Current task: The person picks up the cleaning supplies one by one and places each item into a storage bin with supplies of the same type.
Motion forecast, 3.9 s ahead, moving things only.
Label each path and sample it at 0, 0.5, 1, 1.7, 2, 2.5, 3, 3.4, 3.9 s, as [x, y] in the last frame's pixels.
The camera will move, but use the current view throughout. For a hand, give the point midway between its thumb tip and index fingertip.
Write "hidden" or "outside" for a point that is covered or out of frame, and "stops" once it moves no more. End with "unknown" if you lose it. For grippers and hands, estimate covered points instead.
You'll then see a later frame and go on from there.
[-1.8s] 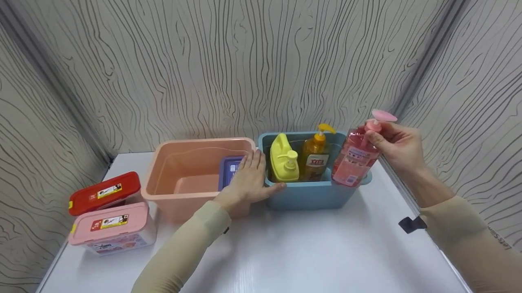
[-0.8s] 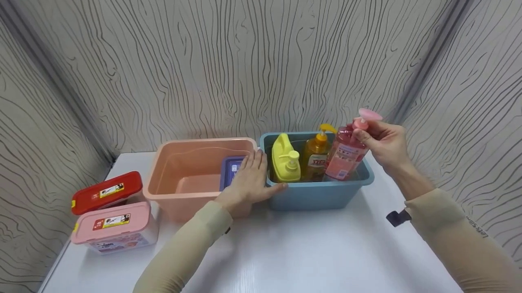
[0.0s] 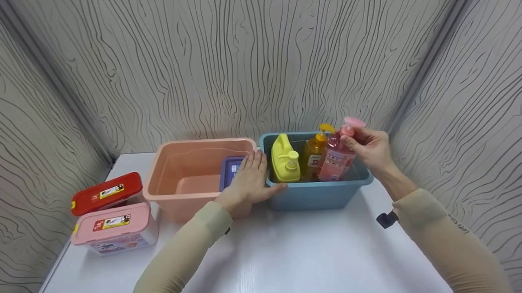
pink pump soap bottle: [338, 156] [332, 160] [329, 162] [328, 164] [327, 165] [323, 167] [321, 167] stops
right hand: [347, 142] [340, 149] [336, 153] [333, 159] [332, 161] [329, 164] [325, 166] [322, 169] [322, 170]

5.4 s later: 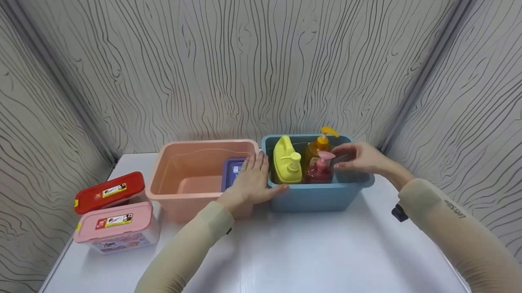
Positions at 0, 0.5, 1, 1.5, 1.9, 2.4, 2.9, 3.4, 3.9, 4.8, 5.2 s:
left hand: [283, 176] [283, 177] [284, 180] [270, 180] [257, 176] [238, 179] [225, 178] [216, 180] [201, 181] [181, 187] [173, 194]
right hand: [339, 168] [338, 166] [336, 164] [333, 159] [324, 162] [311, 164] [288, 174] [272, 185] [261, 190] [255, 192] [256, 183]

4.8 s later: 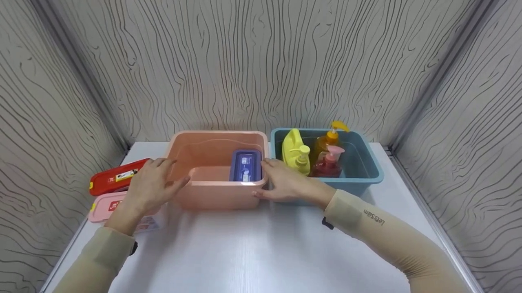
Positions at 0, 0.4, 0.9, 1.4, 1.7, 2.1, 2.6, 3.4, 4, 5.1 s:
plastic box with pink lid: [121, 212] [121, 212] [121, 212] [121, 212] [136, 204] [136, 203] [138, 204] stops
left hand: [191, 175] [183, 182] [171, 190] [165, 200] [160, 205] [157, 208] [159, 207] [161, 208] [160, 211] [156, 210]
right hand: [263, 183] [264, 175] [262, 172] [260, 172] unknown

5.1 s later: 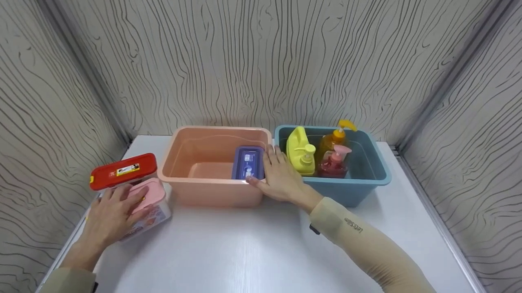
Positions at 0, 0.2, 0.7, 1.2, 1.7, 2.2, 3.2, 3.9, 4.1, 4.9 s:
plastic box with pink lid: [133, 210] [131, 209] [134, 208] [140, 201] [148, 185] [162, 163] [201, 151] [204, 151] [202, 153] [206, 157]
left hand: [157, 206] [154, 207] [159, 204] [166, 198] [175, 183] [189, 162] [227, 149] [226, 154] [225, 156] [228, 160]

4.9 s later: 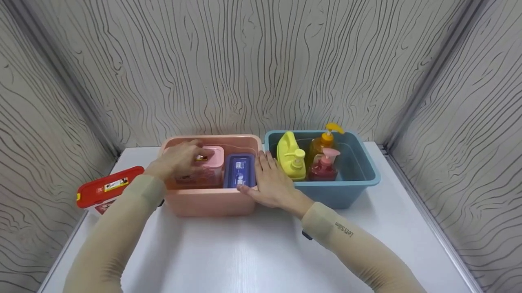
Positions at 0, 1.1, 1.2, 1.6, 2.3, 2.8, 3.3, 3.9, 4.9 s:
left hand: [219, 168] [217, 170] [217, 170] [218, 170] [214, 172] [214, 167] [207, 163] [192, 158] [150, 165]

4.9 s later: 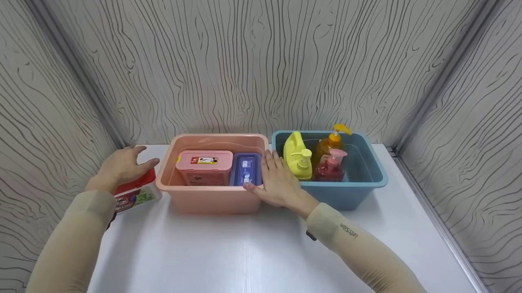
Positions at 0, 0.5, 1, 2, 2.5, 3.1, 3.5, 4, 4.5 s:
plastic box with red lid: [133, 192] [133, 192] [128, 188] [125, 195] [129, 199] [126, 201] [128, 201] [127, 203] [123, 196]
left hand: [159, 162] [149, 173] [149, 178] [151, 183] [150, 188] [151, 190] [150, 192] [147, 194] [142, 188]

